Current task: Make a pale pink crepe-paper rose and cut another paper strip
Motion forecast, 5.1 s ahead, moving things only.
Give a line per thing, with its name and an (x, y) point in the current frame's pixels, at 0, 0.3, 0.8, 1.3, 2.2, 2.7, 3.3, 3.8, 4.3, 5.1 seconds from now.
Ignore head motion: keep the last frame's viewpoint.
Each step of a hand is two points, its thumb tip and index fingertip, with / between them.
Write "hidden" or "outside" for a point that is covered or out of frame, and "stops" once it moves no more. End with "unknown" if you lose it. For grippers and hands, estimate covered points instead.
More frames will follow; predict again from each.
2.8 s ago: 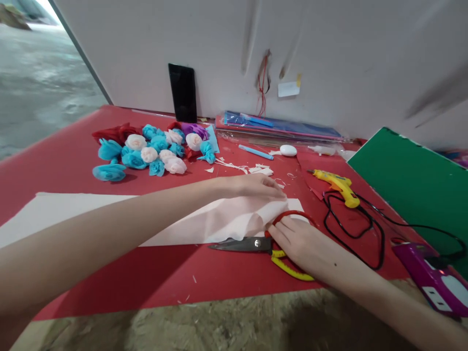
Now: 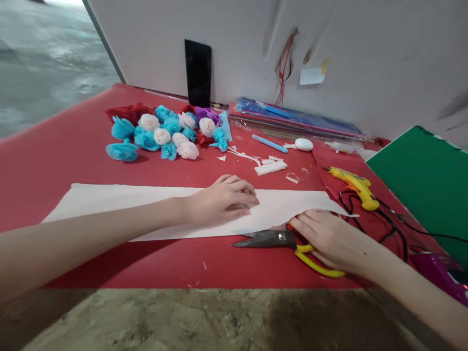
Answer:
scissors with red and yellow handles: (291, 239) (279, 236) (281, 238) (274, 238) (272, 239) (273, 241) (269, 243) (269, 244) (270, 244) (258, 244)
pale pink crepe-paper strip: (205, 211) (205, 211) (205, 211) (206, 212) (211, 211) (217, 215) (218, 217) (221, 215) stops
left hand: (248, 210)/(257, 208) (249, 211)/(257, 207) (250, 211)/(257, 208) (250, 212)/(258, 208) (253, 211)/(261, 206) (261, 211)/(267, 206) (263, 213)/(268, 207) (219, 221)/(229, 208) (209, 221)/(223, 204) (217, 223)/(229, 208)
right hand: (305, 232)/(288, 225) (293, 230)/(278, 218) (296, 224)/(282, 225) (291, 234)/(273, 224) (289, 232)/(274, 230) (288, 233)/(271, 225) (283, 229)/(273, 230) (283, 232)/(270, 230) (286, 232)/(269, 230) (269, 228)/(258, 226)

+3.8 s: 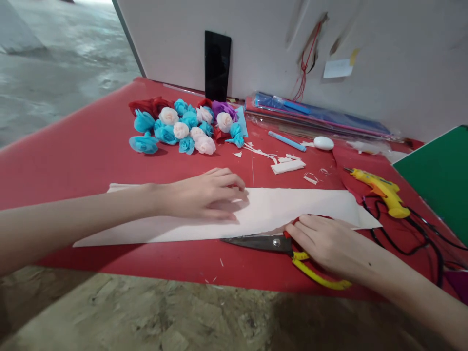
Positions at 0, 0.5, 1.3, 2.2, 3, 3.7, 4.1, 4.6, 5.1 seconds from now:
scissors with red and yellow handles: (287, 246) (288, 246) (276, 245) (273, 247) (263, 248) (247, 246) (247, 249) (249, 252) (233, 248)
left hand: (236, 218)/(246, 206) (226, 217)/(240, 201) (234, 220)/(245, 205) (234, 220)/(245, 204) (234, 220)/(245, 205) (233, 219)/(245, 203) (234, 219)/(245, 203) (233, 219)/(245, 203) (231, 213)/(245, 202)
right hand: (303, 234)/(287, 231) (306, 235)/(286, 231) (289, 230)/(275, 226) (287, 237)/(273, 230) (277, 235)/(266, 231) (262, 238)/(252, 232) (261, 232)/(254, 232) (267, 247)/(250, 231) (249, 241)/(241, 235)

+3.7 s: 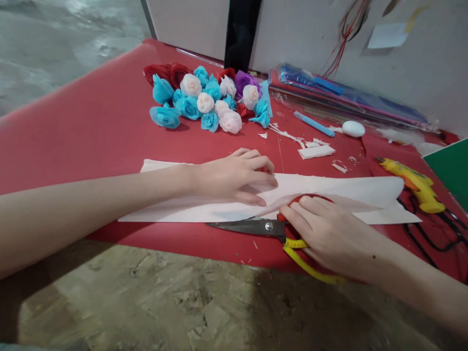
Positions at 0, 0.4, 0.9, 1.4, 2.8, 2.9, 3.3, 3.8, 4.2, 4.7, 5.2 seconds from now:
scissors with red and yellow handles: (279, 232) (281, 235) (281, 238) (266, 233) (264, 246) (265, 245) (264, 244) (259, 243) (299, 245) (325, 243) (326, 240)
pale pink crepe-paper strip: (267, 197) (268, 198) (268, 198) (266, 196) (273, 199) (272, 195) (289, 192) (350, 196) (344, 191) (342, 202) (348, 201)
left hand: (264, 204)/(274, 189) (264, 204)/(274, 189) (264, 204)/(274, 189) (260, 197)/(274, 187) (316, 181)/(313, 179) (326, 185)/(321, 178) (339, 192)/(327, 186) (406, 199)/(367, 188) (426, 191)/(396, 183) (389, 170)/(378, 170) (266, 200)/(299, 200)
right hand: (297, 226)/(283, 218) (299, 219)/(286, 219) (301, 235)/(282, 217) (284, 228)/(273, 221) (282, 238)/(274, 233) (285, 239)/(276, 232) (276, 238)/(270, 227) (276, 242)/(268, 229) (311, 238)/(304, 230) (338, 239)/(336, 234) (344, 235)/(331, 229)

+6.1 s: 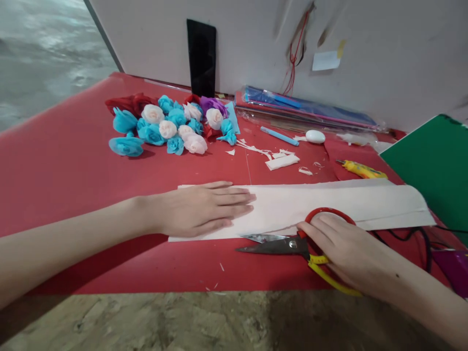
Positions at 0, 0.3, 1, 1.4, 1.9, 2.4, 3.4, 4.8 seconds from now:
scissors with red and yellow handles: (303, 248) (301, 247) (303, 257) (305, 259) (304, 258) (304, 258) (312, 259) (339, 255)
pale pink crepe-paper strip: (296, 208) (295, 206) (291, 211) (294, 211) (299, 211) (304, 210) (307, 206) (303, 206)
left hand: (231, 223)/(255, 210) (231, 221)/(252, 206) (229, 220)/(255, 204) (230, 222)/(258, 206) (204, 183)/(206, 183) (197, 195)/(191, 191) (203, 187)/(218, 191) (228, 206)/(241, 200)
right hand: (325, 243)/(298, 225) (325, 243)/(295, 226) (327, 254)/(298, 230) (329, 257)/(296, 231) (329, 257)/(296, 230) (330, 259)/(296, 230) (339, 259)/(301, 231) (357, 256)/(336, 233)

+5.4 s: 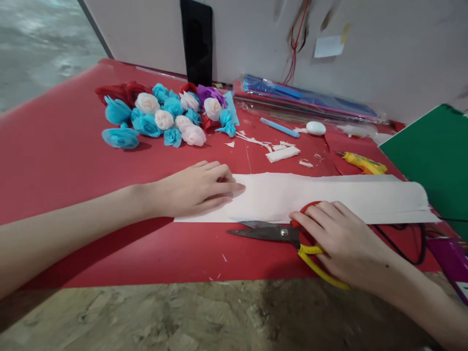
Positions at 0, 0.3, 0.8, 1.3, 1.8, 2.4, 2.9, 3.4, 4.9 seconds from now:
scissors with red and yellow handles: (294, 236) (285, 232) (278, 227) (281, 234) (265, 227) (268, 235) (256, 232) (257, 234) (243, 230)
right hand: (318, 236)/(292, 217) (304, 231)/(283, 212) (293, 221)/(276, 211) (292, 224)/(281, 220) (278, 221)/(268, 217) (282, 223)/(271, 220) (270, 224)/(261, 218) (272, 224)/(263, 222) (254, 231)/(250, 221)

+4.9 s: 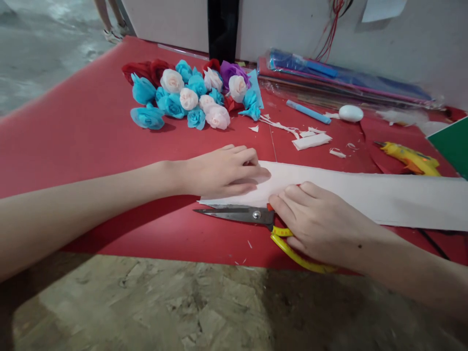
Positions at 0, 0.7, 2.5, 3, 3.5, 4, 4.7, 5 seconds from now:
scissors with red and yellow handles: (268, 219) (276, 242) (462, 159) outside outside (465, 173) (458, 203) (444, 203)
pale pink crepe-paper strip: (333, 192) (334, 191) (270, 196) (267, 196) (263, 196) (286, 190) (303, 143) (301, 140)
left hand: (254, 185)/(267, 177) (254, 186)/(267, 179) (243, 205)/(277, 205) unknown
right hand: (280, 222)/(275, 211) (288, 227)/(279, 219) (429, 149)/(434, 173) (456, 159)/(448, 181) (442, 157)/(419, 177) (436, 163)/(424, 171) (422, 209)/(419, 213) (414, 209)/(401, 205)

